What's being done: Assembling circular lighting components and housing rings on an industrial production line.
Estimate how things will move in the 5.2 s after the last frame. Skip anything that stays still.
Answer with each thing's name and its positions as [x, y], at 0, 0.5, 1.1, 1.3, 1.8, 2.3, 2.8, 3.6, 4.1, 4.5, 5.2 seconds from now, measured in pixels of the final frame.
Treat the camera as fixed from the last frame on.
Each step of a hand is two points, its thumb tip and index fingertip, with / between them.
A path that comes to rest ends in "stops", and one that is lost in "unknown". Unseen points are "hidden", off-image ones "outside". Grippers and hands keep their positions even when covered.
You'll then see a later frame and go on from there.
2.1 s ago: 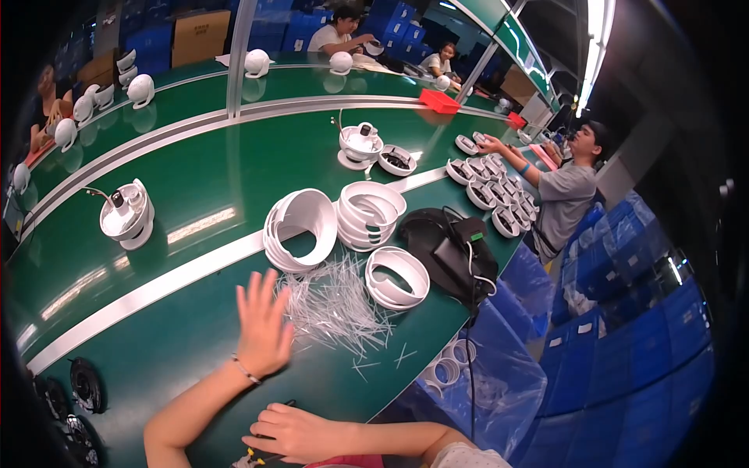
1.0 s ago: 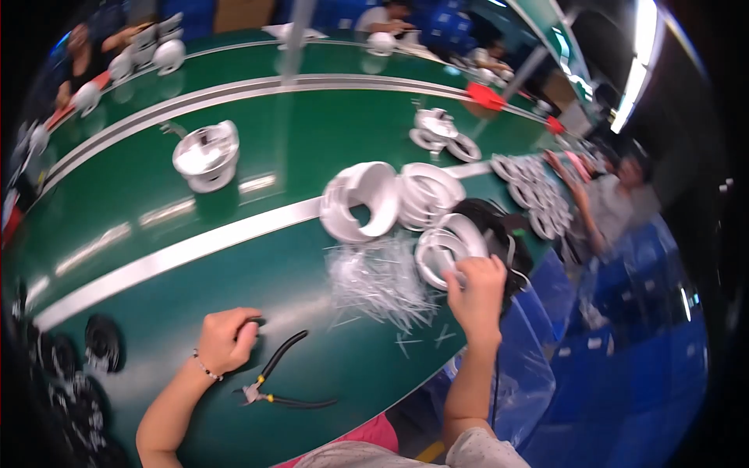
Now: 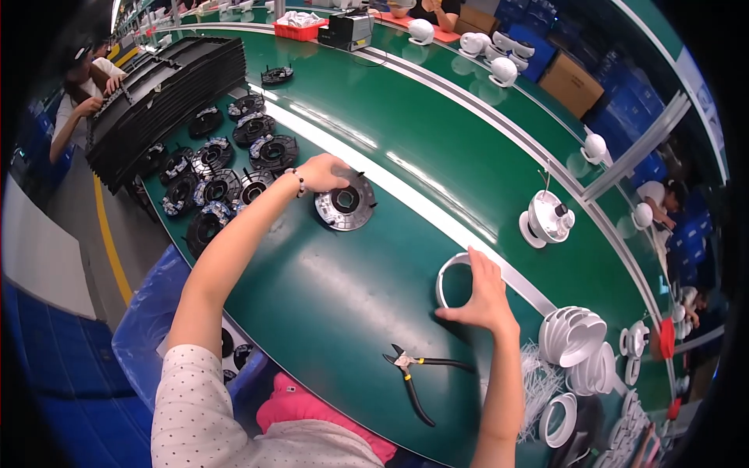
white housing ring: [468, 284] [472, 249] [453, 235] [441, 237] [435, 239] [442, 236] [464, 201] [555, 260] stops
black disc with circuit board: [345, 200] [450, 246] [429, 241] [427, 242] [433, 242] [439, 237] [456, 204] [470, 190] stops
white housing ring: [558, 419] [558, 419] [558, 419] [558, 419] [558, 419] [558, 419] [558, 419] [550, 417] [521, 325] [429, 277] [442, 275]
black disc with circuit board: [276, 76] [276, 76] [276, 76] [276, 76] [276, 76] [276, 76] [276, 76] [276, 76] [336, 108] [341, 115] [137, 287]
left hand: [348, 182]/[350, 169] [435, 281]/[450, 246] [418, 210]/[448, 227] [415, 211]/[444, 228] [408, 199]/[453, 229] [427, 229]/[449, 232] [433, 186]/[441, 182] [358, 156]/[363, 141] [343, 132]/[340, 117] [354, 123]/[353, 122] [130, 294]/[127, 293]
right hand: [444, 314]/[479, 247] [448, 245]/[500, 237] [420, 267]/[486, 223] [408, 272]/[472, 226] [401, 274]/[467, 222] [400, 267]/[464, 227] [397, 254]/[462, 219] [533, 443]/[541, 440] [495, 353]/[503, 349] [394, 305]/[407, 280] [423, 309]/[442, 244]

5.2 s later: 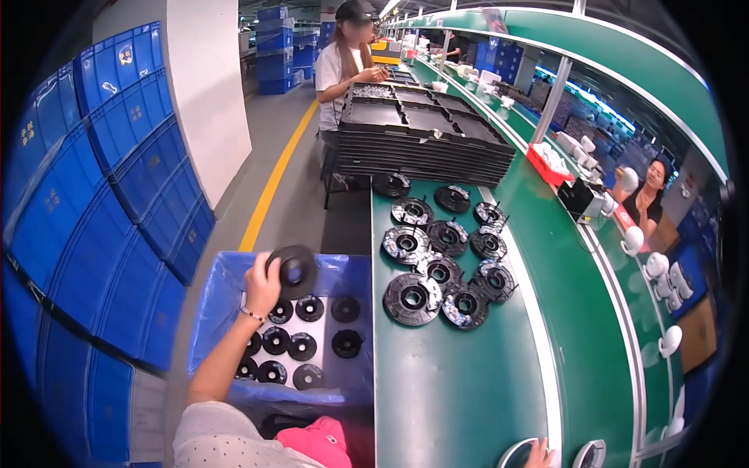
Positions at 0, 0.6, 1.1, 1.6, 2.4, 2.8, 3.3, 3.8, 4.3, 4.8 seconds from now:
white housing ring: [520, 456] [521, 452] [524, 451] [586, 432] [603, 439] [587, 426] [584, 434] [584, 435] [585, 438] [592, 442]
black disc with circuit board: [293, 271] [267, 366] [267, 367] [310, 261] [589, 425] [554, 404] [563, 282] [548, 373] [399, 377] [282, 323]
left hand: [278, 266]/[274, 262] [279, 369]/[280, 364] [274, 370]/[281, 366] [300, 274]/[297, 263] [505, 393]/[527, 399] [523, 399]/[539, 377] [520, 262]/[524, 261] [507, 360]/[516, 353] [383, 350]/[392, 350] [288, 312]/[287, 308]
right hand: outside/[539, 436] [499, 466]/[542, 434] [505, 463]/[546, 434] [558, 450]/[615, 421] [605, 452]/[607, 428] [594, 447]/[595, 424] [605, 452]/[582, 420] [608, 449]/[581, 422] [610, 453]/[583, 423] [613, 466]/[593, 423]

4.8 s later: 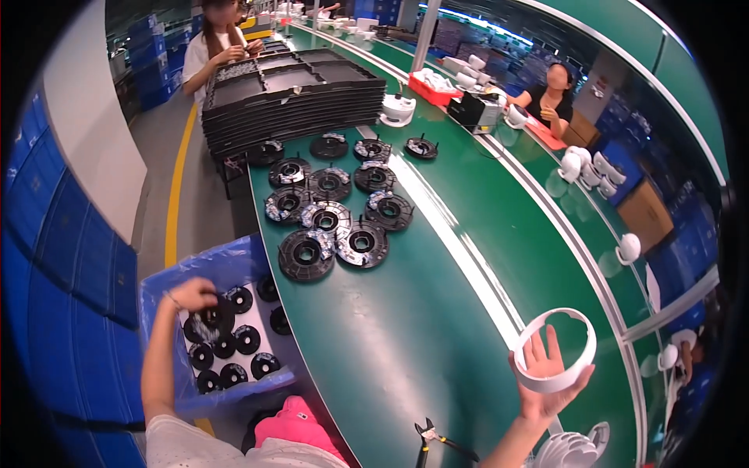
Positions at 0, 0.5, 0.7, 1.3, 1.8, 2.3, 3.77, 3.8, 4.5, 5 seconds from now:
white housing ring: [555, 349] [512, 338] [510, 336] [483, 337] [474, 339] [469, 346] [558, 320] [557, 314] [575, 356] [575, 356]
black disc with circuit board: [211, 316] [502, 315] [496, 328] [477, 334] [473, 339] [469, 347] [556, 318] [555, 312] [573, 356] [573, 356]
white housing ring: outside outside outside outside outside outside outside outside outside [487, 388]
black disc with circuit board: [421, 147] [421, 147] [421, 147] [421, 147] [421, 147] [421, 147] [421, 147] [421, 147] [476, 229] [469, 242]
left hand: [221, 305]/[219, 303] [471, 325]/[473, 285] [468, 347]/[488, 319] [461, 296]/[484, 316] [465, 296]/[489, 322] [461, 306]/[480, 326] [529, 281]/[536, 286] [529, 275]/[534, 282] [480, 214]/[469, 210] [473, 245]/[476, 247]
right hand: [593, 369]/[552, 327] [498, 346]/[531, 326] [477, 350]/[536, 326] [444, 360]/[517, 321] [437, 368]/[502, 316] [434, 374]/[493, 317] outside outside outside [448, 392]/[456, 386]

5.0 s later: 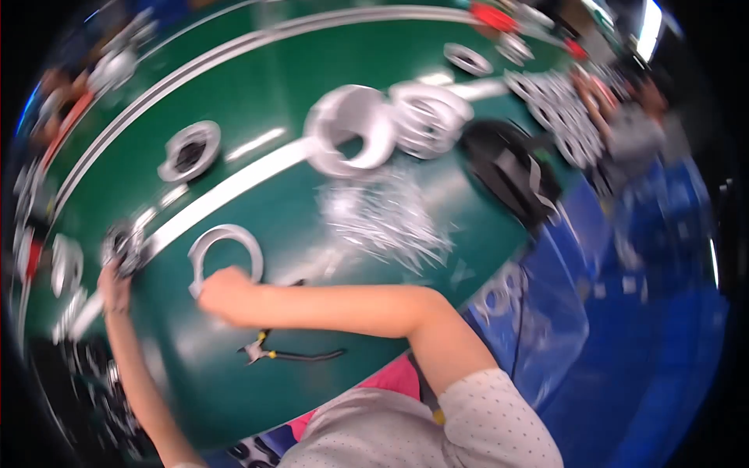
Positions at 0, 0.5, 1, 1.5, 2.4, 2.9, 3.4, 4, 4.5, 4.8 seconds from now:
black and yellow cutting pliers: [266, 347] [266, 347] [266, 347] [266, 347] [266, 347] [266, 347] [266, 347] [266, 347] [273, 341] [213, 285]
white housing ring: [226, 260] [228, 257] [197, 254] [208, 266] [216, 262] [221, 269] [222, 277] [207, 193] [224, 143] [262, 130]
black disc with circuit board: [123, 248] [160, 282] [172, 279] [189, 281] [210, 283] [218, 272] [219, 279] [206, 199] [223, 146] [262, 133]
left hand: [112, 261]/[116, 254] [155, 298]/[150, 285] [169, 319]/[156, 270] [155, 305]/[171, 267] [147, 282]/[172, 254] [139, 287]/[180, 249] [161, 297]/[178, 270] [149, 220]/[162, 203] [173, 173]/[156, 176] [103, 212]/[95, 207]
right hand: [223, 315]/[218, 304] [233, 295]/[188, 226] [170, 298]/[174, 215] [185, 315]/[182, 228] [192, 320]/[169, 221] [200, 330]/[160, 238] [205, 336]/[150, 254] [217, 302]/[178, 224] [334, 351]/[279, 302] [242, 230]/[222, 221]

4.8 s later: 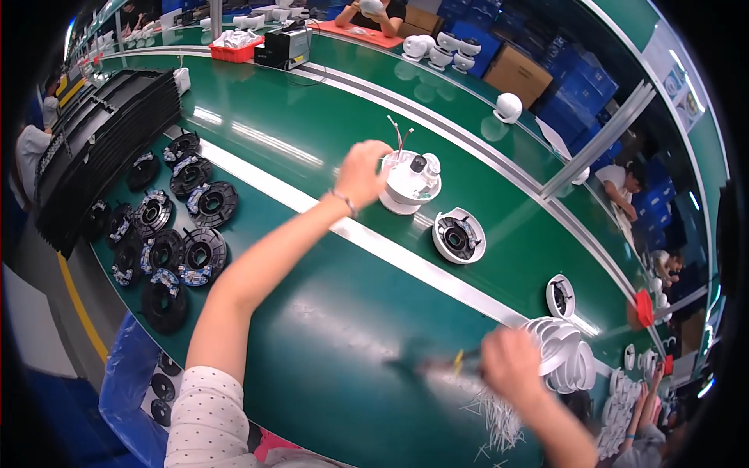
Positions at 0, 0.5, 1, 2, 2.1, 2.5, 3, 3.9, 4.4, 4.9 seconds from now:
black and yellow cutting pliers: [454, 364] [453, 158] [455, 173] [381, 403] [389, 401] stops
white housing ring: hidden hidden hidden [560, 351] [560, 351] [568, 356] [518, 346] [416, 320] [412, 319] [461, 273]
black disc with circuit board: [164, 302] [164, 302] [164, 302] [164, 302] [164, 302] [164, 302] [164, 302] [181, 295] [224, 345] [400, 237]
left hand: [396, 171]/[395, 157] [406, 168]/[398, 170] [417, 173]/[409, 175] [416, 295]/[418, 293] [408, 283]/[411, 282] [423, 303]/[427, 299] [428, 302]/[431, 302] [179, 299]/[164, 274] [218, 333]/[203, 308] [380, 245]/[371, 224]
right hand: [496, 355]/[498, 340] [485, 155]/[475, 142] [490, 172]/[486, 164] [377, 414]/[404, 386] [379, 411]/[409, 379] [587, 349]/[594, 327] [610, 334]/[614, 325] [434, 315]/[462, 286] [395, 362]/[431, 283] [439, 305]/[498, 257]

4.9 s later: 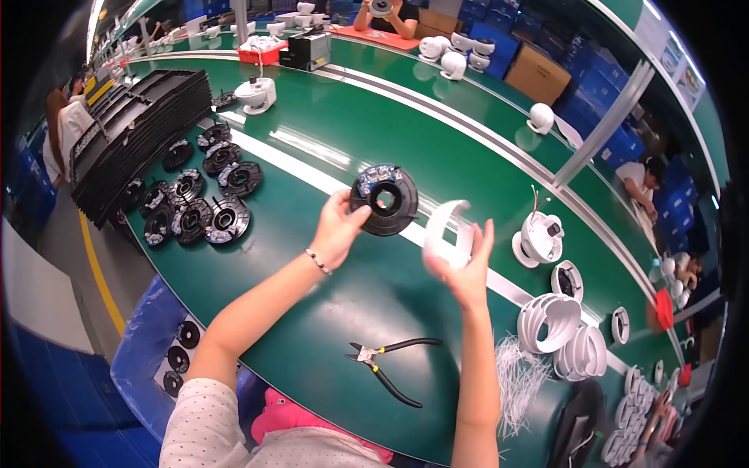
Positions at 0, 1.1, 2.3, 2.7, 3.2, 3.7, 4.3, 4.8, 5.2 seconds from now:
white housing ring: [448, 238] [435, 239] [419, 241] [415, 247] [409, 249] [407, 266] [436, 263] [509, 243] [515, 244]
black disc with circuit board: [384, 199] [436, 221] [405, 237] [402, 247] [407, 248] [407, 266] [436, 264] [508, 244] [514, 244]
white housing ring: [557, 322] [557, 322] [557, 322] [557, 322] [557, 322] [557, 322] [557, 322] [555, 328] [582, 286]
left hand: [368, 209]/[362, 192] [405, 217]/[429, 210] [384, 217]/[418, 216] [389, 206]/[426, 220] [377, 201]/[431, 220] [390, 209]/[435, 237] [423, 227]/[452, 238] [500, 219]/[499, 220] [327, 199]/[333, 187]
right hand: [422, 262]/[484, 222] [412, 272]/[484, 212] [398, 272]/[470, 219] [395, 284]/[467, 215] [388, 285]/[451, 219] [401, 308]/[439, 221] [415, 303]/[476, 248] [577, 314]/[576, 299] [612, 277]/[613, 272]

